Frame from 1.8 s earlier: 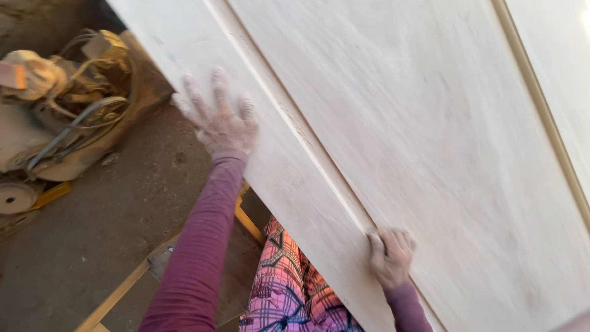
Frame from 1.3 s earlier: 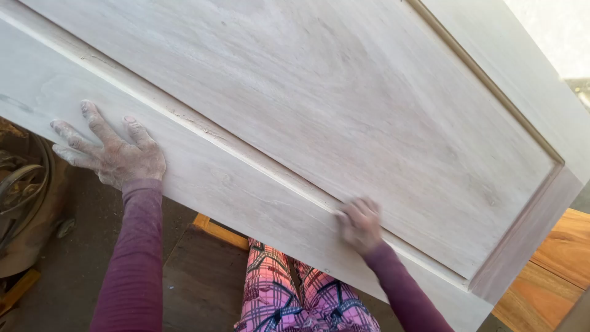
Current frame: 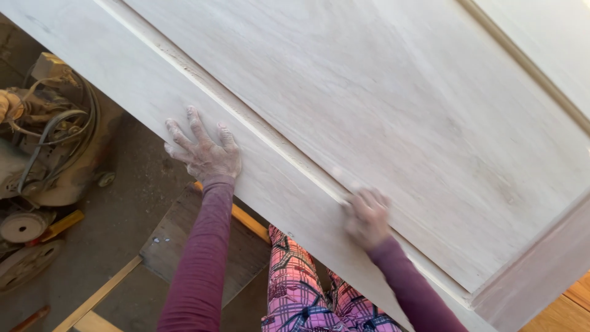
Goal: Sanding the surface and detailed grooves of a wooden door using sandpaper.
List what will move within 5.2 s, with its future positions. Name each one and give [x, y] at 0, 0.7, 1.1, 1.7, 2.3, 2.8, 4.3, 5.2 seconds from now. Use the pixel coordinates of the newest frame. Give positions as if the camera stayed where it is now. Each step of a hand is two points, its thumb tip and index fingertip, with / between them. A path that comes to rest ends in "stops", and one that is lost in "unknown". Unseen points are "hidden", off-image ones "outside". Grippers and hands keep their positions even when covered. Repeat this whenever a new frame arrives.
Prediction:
small folded piece of sandpaper: [348, 201] [337, 194] [351, 204] [370, 217] [423, 268] [466, 311] [421, 271] hidden
left hand: [224, 127]/[189, 109] [224, 126]/[188, 106] [229, 126]/[193, 105] [231, 119]/[200, 102] [231, 115]/[204, 99] [228, 117]/[209, 112] [273, 159]/[242, 145] [269, 164]/[236, 150]
right hand: [345, 202]/[348, 205] [332, 192]/[334, 194] [301, 161]/[305, 160] [373, 226]/[377, 225] [417, 259]/[420, 264] [463, 304]/[466, 307] [426, 282]/[427, 277] [380, 234]/[379, 225]

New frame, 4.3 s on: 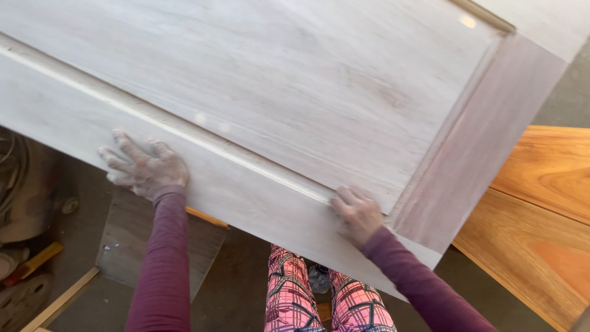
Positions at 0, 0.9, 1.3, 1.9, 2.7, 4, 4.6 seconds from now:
small folded piece of sandpaper: [335, 200] hidden hidden hidden [319, 186] [235, 160] [279, 174]
left hand: [152, 137]/[113, 132] [144, 142]/[106, 138] [141, 143]/[109, 138] [141, 143]/[111, 138] [141, 145]/[110, 139] [129, 152]/[95, 147] [143, 160]/[110, 158]
right hand: [342, 209]/[341, 204] [278, 176]/[270, 166] [264, 169]/[260, 163] [248, 165]/[236, 154] [305, 178]/[312, 180] [230, 162]/[233, 160] [279, 177]/[277, 173]

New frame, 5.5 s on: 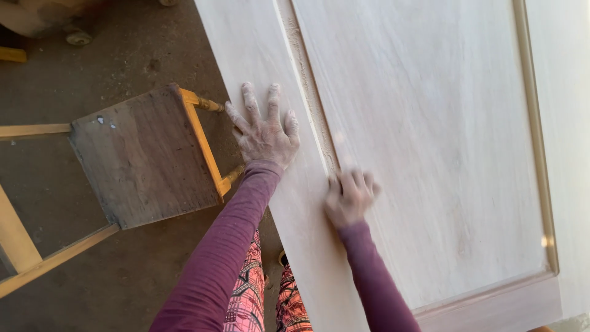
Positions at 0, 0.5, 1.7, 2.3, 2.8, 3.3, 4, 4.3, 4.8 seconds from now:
small folded piece of sandpaper: [336, 181] [340, 198] [335, 194] [340, 205] [347, 225] [375, 295] [387, 234] [387, 259] [393, 153]
left hand: [291, 114]/[273, 85] [287, 116]/[268, 87] [284, 116]/[265, 88] [282, 108]/[263, 79] [285, 106]/[267, 76] [304, 103]/[292, 72] [362, 170]/[361, 156] [401, 252]/[409, 254] [389, 189]/[387, 190]
right hand: [335, 181]/[336, 182] [337, 193]/[337, 196] [333, 192]/[332, 193] [337, 200]/[337, 202] [343, 216]/[344, 219] [372, 286]/[374, 286] [398, 225]/[392, 224] [407, 261]/[400, 251] [408, 327]/outside

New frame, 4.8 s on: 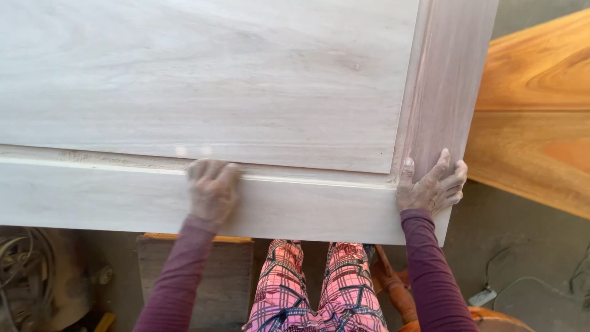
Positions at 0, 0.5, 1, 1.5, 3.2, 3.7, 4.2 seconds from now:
left hand: [237, 170]/[237, 171] [262, 184]/[269, 179] [321, 194]/[329, 186] [365, 197]/[372, 188] [306, 196]/[314, 186] [206, 184]/[210, 181] [270, 193]/[269, 184]
right hand: [410, 161]/[449, 150] [415, 155]/[455, 140] [425, 150]/[458, 140] [443, 139]/[454, 144] [447, 137]/[455, 142] unknown

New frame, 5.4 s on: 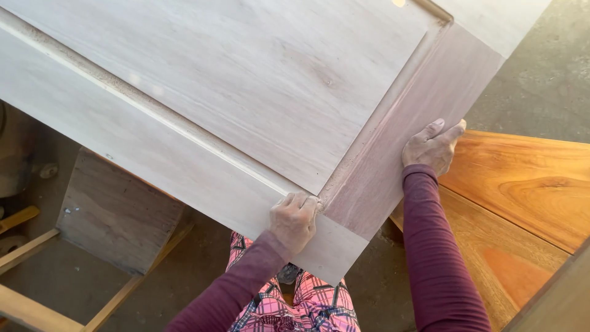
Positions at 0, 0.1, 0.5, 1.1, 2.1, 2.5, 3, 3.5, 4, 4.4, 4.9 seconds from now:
small folded piece of sandpaper: [315, 200] [319, 199] [359, 139] [442, 22] [403, 68] [358, 142] [362, 132] [358, 115] [406, 65] [361, 143] [366, 148]
left hand: [316, 204]/[318, 203] [319, 203]/[320, 200] [359, 151]/[364, 143] [434, 49]/[438, 41] [411, 89]/[416, 68] [361, 137]/[366, 131] [368, 138]/[375, 125] [386, 116]/[390, 109] [401, 78]/[403, 87] [368, 138]/[366, 148] [366, 139]/[369, 142]
right hand: [440, 121]/[466, 122] [442, 120]/[467, 121] [442, 120]/[464, 119] [448, 116]/[472, 113] [449, 113]/[475, 110] [457, 93]/[495, 87] [472, 79]/[507, 72] [457, 64]/[504, 49] [455, 58]/[508, 41] stops

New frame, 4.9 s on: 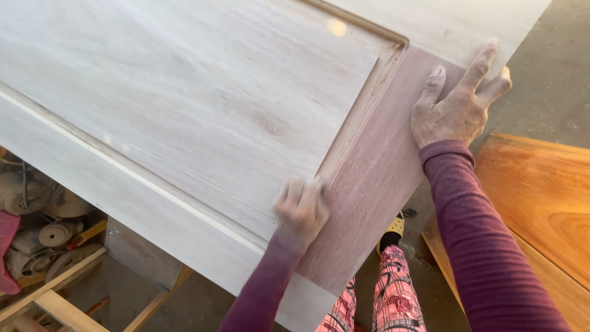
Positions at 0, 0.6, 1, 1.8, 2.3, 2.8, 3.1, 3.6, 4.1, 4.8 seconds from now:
small folded piece of sandpaper: [318, 184] [334, 157] [307, 204] [334, 119] [318, 138] [308, 160] [294, 219] hidden hidden hidden
left hand: [319, 174]/[322, 176] [334, 160]/[339, 162] [312, 198]/[315, 195] [359, 121]/[361, 130] [349, 141]/[353, 134] [335, 159]/[339, 162] [302, 211]/[302, 209] [390, 84]/[394, 77] [402, 60]/[405, 54] [368, 115]/[370, 120]
right hand: [443, 74]/[502, 45] [452, 74]/[509, 41] [458, 76]/[511, 45] [466, 80]/[511, 49] [466, 79]/[512, 47] [472, 74]/[517, 43] [472, 72]/[519, 41] [469, 77]/[512, 46] stops

